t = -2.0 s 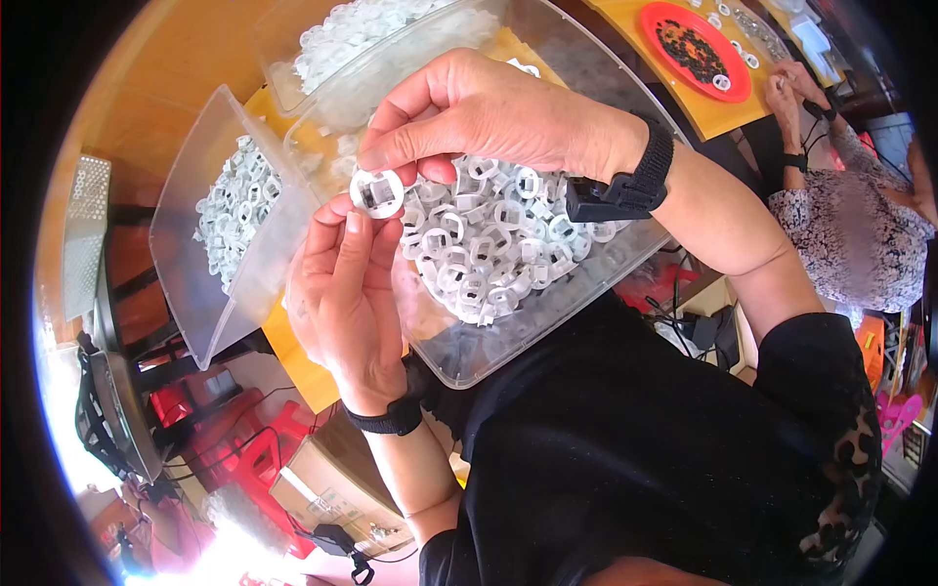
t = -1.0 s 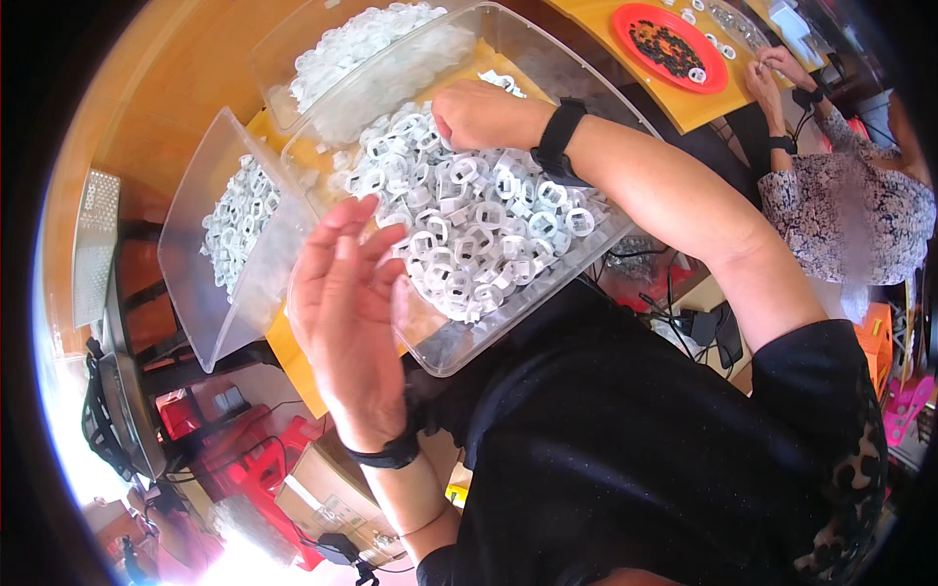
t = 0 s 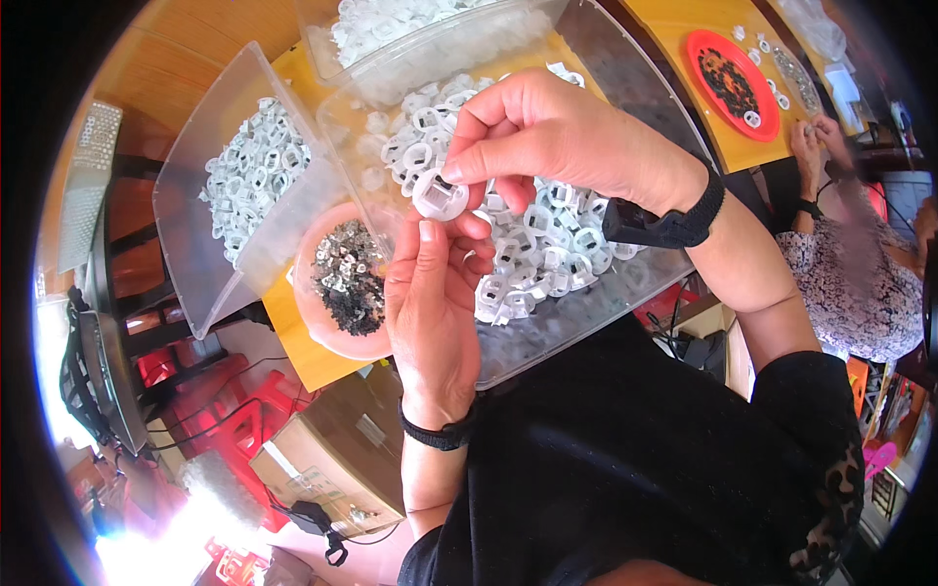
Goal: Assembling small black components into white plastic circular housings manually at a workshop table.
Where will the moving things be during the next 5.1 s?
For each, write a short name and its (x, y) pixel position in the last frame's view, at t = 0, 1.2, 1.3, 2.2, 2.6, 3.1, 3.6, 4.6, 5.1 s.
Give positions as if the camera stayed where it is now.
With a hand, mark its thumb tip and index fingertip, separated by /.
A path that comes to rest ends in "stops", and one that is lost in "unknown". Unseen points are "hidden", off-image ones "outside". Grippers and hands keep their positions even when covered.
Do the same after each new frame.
white plastic circular housing: (440, 195) (444, 269) (447, 273) (456, 282) (453, 280) (451, 279) (451, 278) (465, 292) (473, 291)
white plastic circular housing: hidden hidden hidden (443, 195) (434, 198) (435, 201) (439, 199) (460, 204) (466, 207)
left hand: (421, 226)/(449, 194) (391, 230)/(443, 205) (396, 232)/(444, 213) (444, 227)/(439, 193) (432, 228)/(440, 196) (428, 228)/(436, 198) (429, 226)/(433, 194) (450, 230)/(457, 202) (463, 228)/(465, 202)
right hand: (454, 172)/(459, 184) (505, 115)/(507, 109) (504, 130)/(509, 117) (451, 168)/(455, 170) (454, 195)/(437, 185) (453, 203)/(435, 192) (463, 197)/(428, 185) (457, 182)/(433, 190) (455, 182)/(434, 184)

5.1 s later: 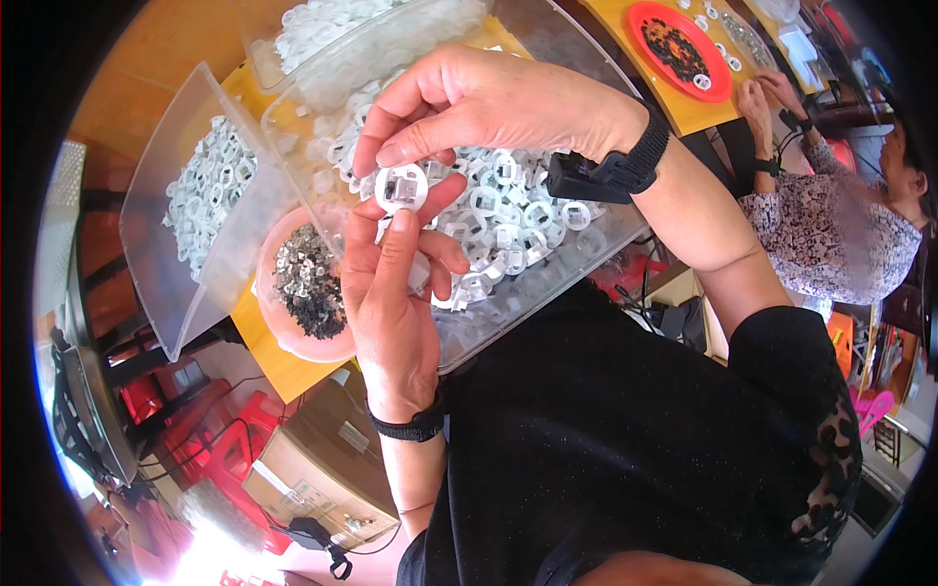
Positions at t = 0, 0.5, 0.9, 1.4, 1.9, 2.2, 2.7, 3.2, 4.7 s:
white plastic circular housing: (418, 272) (421, 272) (423, 278) (417, 310) (475, 375) (475, 359) (422, 358) (366, 325) hidden
white plastic circular housing: (400, 189) (403, 190) (403, 198) (400, 223) (456, 291) (472, 298) (413, 318) (373, 282) (345, 217)
left hand: (399, 210)/(402, 185) (411, 210)/(403, 191) (419, 212)/(402, 189) (381, 241)/(402, 212) (440, 314)/(452, 291) (431, 308)/(446, 255) (367, 317)/(394, 277) (328, 262)/(350, 238) (363, 186)/(360, 181)
right hand: (385, 165)/(368, 171) (380, 171)/(362, 168) (376, 181)/(357, 177) (365, 204)/(328, 189) (418, 283)/(360, 246) (431, 308)/(378, 277) (495, 134)/(506, 112) (460, 126)/(455, 116) (406, 184)/(344, 139)

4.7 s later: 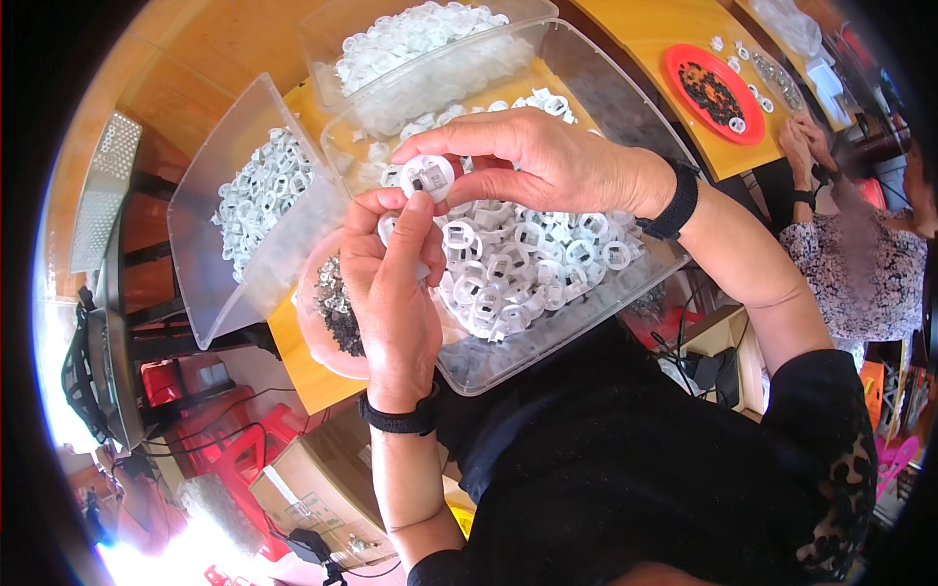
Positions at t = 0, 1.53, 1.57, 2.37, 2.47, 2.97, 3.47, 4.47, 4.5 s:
white plastic circular housing: (394, 230) (421, 208) (426, 207) (422, 232) (424, 231) (426, 233) (421, 261) (384, 248) (386, 246)
white plastic circular housing: (427, 177) (447, 154) (452, 154) (464, 173) (467, 170) (468, 168) (422, 200) (429, 240) (432, 240)
left hand: (415, 202)/(412, 198) (389, 190)/(405, 177) (400, 190)/(416, 181) (452, 193)/(455, 201) (455, 194)/(459, 198) (460, 197)/(463, 195) (405, 187)/(423, 186) (409, 196)/(416, 193) (410, 196)/(419, 194)
right hand: (455, 206)/(400, 156) (454, 137)/(428, 135) (456, 137)/(429, 135) (461, 145)/(423, 96) (459, 146)/(429, 102) (454, 144)/(433, 108) (450, 155)/(432, 134) (462, 140)/(448, 141) (464, 138)/(451, 139)

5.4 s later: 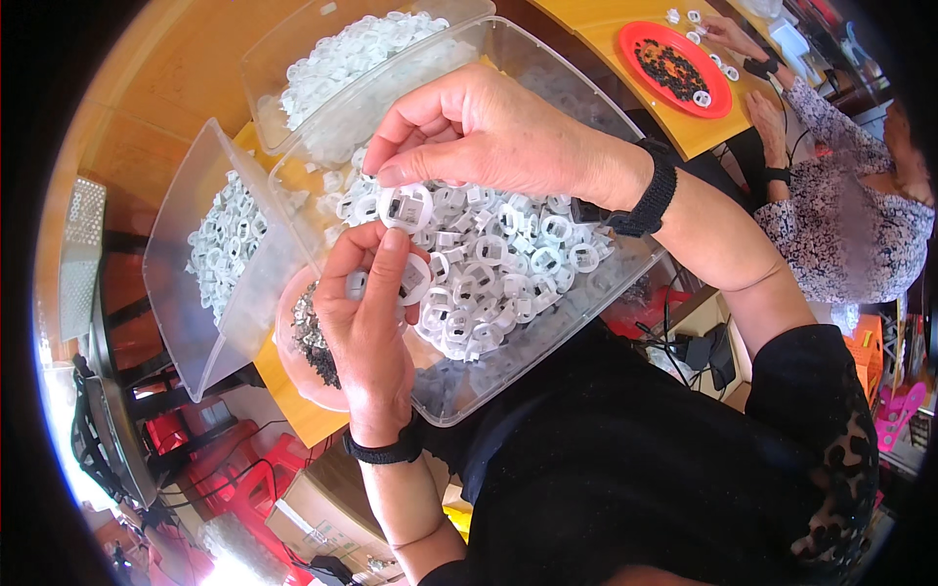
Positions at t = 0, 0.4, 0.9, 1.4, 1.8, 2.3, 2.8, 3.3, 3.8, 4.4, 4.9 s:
white plastic circular housing: (361, 284) (360, 285) (365, 284) (359, 281) (359, 280) (358, 283) (378, 312) hidden hidden hidden hidden
white plastic circular housing: (409, 278) (409, 279) (411, 279) (407, 276) (408, 275) (409, 278) (384, 269) hidden hidden hidden hidden
white plastic circular housing: (406, 207) (403, 206) (403, 207) (406, 201) (403, 202) (402, 203) (381, 193) hidden hidden hidden hidden
white plastic circular housing: hidden hidden hidden hidden hidden hidden hidden hidden hidden (406, 204) (375, 197)
left hand: (392, 233)/(400, 230) (393, 233)/(402, 234) (392, 231)/(410, 236) (389, 228)/(401, 228) (390, 228)/(395, 228) (391, 231)/(401, 229) (371, 222)/(388, 223) (281, 198)/(313, 190) (373, 207)/(368, 189) (408, 224)/(381, 198) (368, 211)/(360, 181)
right hand: (389, 179)/(377, 169) (388, 182)/(374, 172) (389, 182)/(377, 177) (391, 187)/(378, 177) (393, 181)/(377, 174) (388, 186)/(374, 175) (411, 152)/(409, 146) (450, 205)/(447, 205) (454, 226)/(454, 222) (409, 195)/(401, 185) (393, 183)/(375, 178)

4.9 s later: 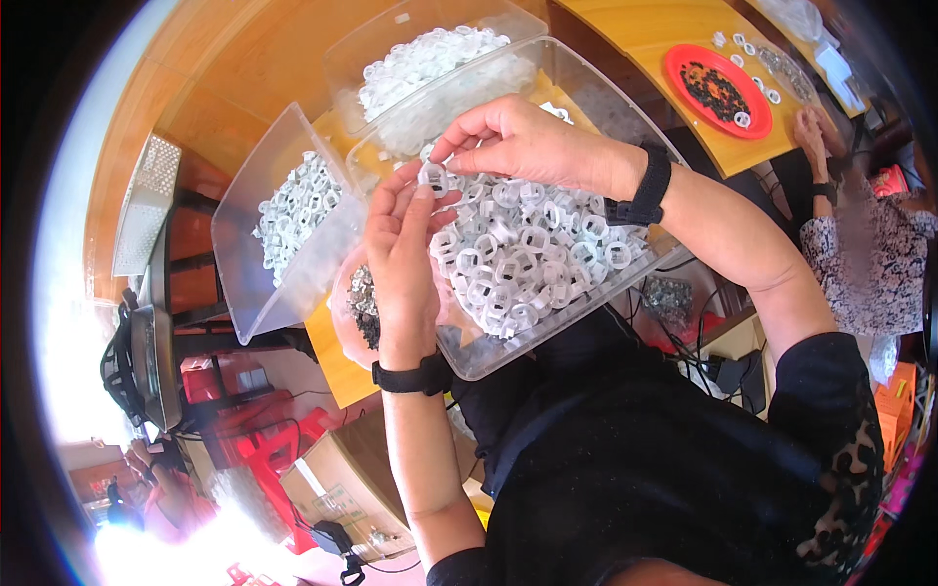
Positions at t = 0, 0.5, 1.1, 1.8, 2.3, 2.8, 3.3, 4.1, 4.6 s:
white plastic circular housing: hidden hidden hidden hidden hidden hidden hidden (432, 202) (438, 178)
left hand: (428, 189)/(424, 166) (405, 189)/(422, 163) (420, 191)/(438, 165) (410, 190)/(419, 175) (402, 197)/(412, 181) (401, 198)/(412, 180) (399, 191)/(390, 169) (408, 192)/(404, 172) (424, 204)/(417, 177)
right hand: (451, 168)/(437, 164) (445, 176)/(442, 172) (449, 169)/(450, 169) (450, 170)/(442, 162) (445, 169)/(450, 181) (441, 178)/(449, 190) (453, 136)/(457, 148) (449, 198)/(456, 195) (448, 162)/(454, 168)

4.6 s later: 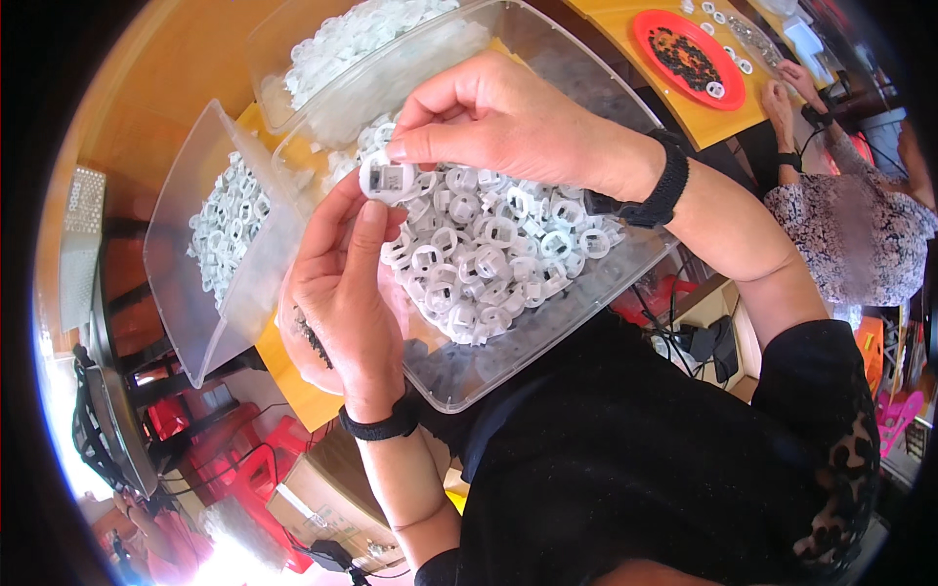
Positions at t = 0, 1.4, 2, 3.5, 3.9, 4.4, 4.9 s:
left hand: (371, 211)/(360, 176) (355, 202)/(339, 174) (372, 203)/(363, 182) (343, 205)/(326, 176) stops
right hand: (399, 158)/(405, 163) (466, 260)/(468, 251) (399, 158)/(391, 161) (438, 193)/(444, 182) (447, 207)/(461, 192) (450, 218)/(458, 197) (446, 217)/(455, 198)

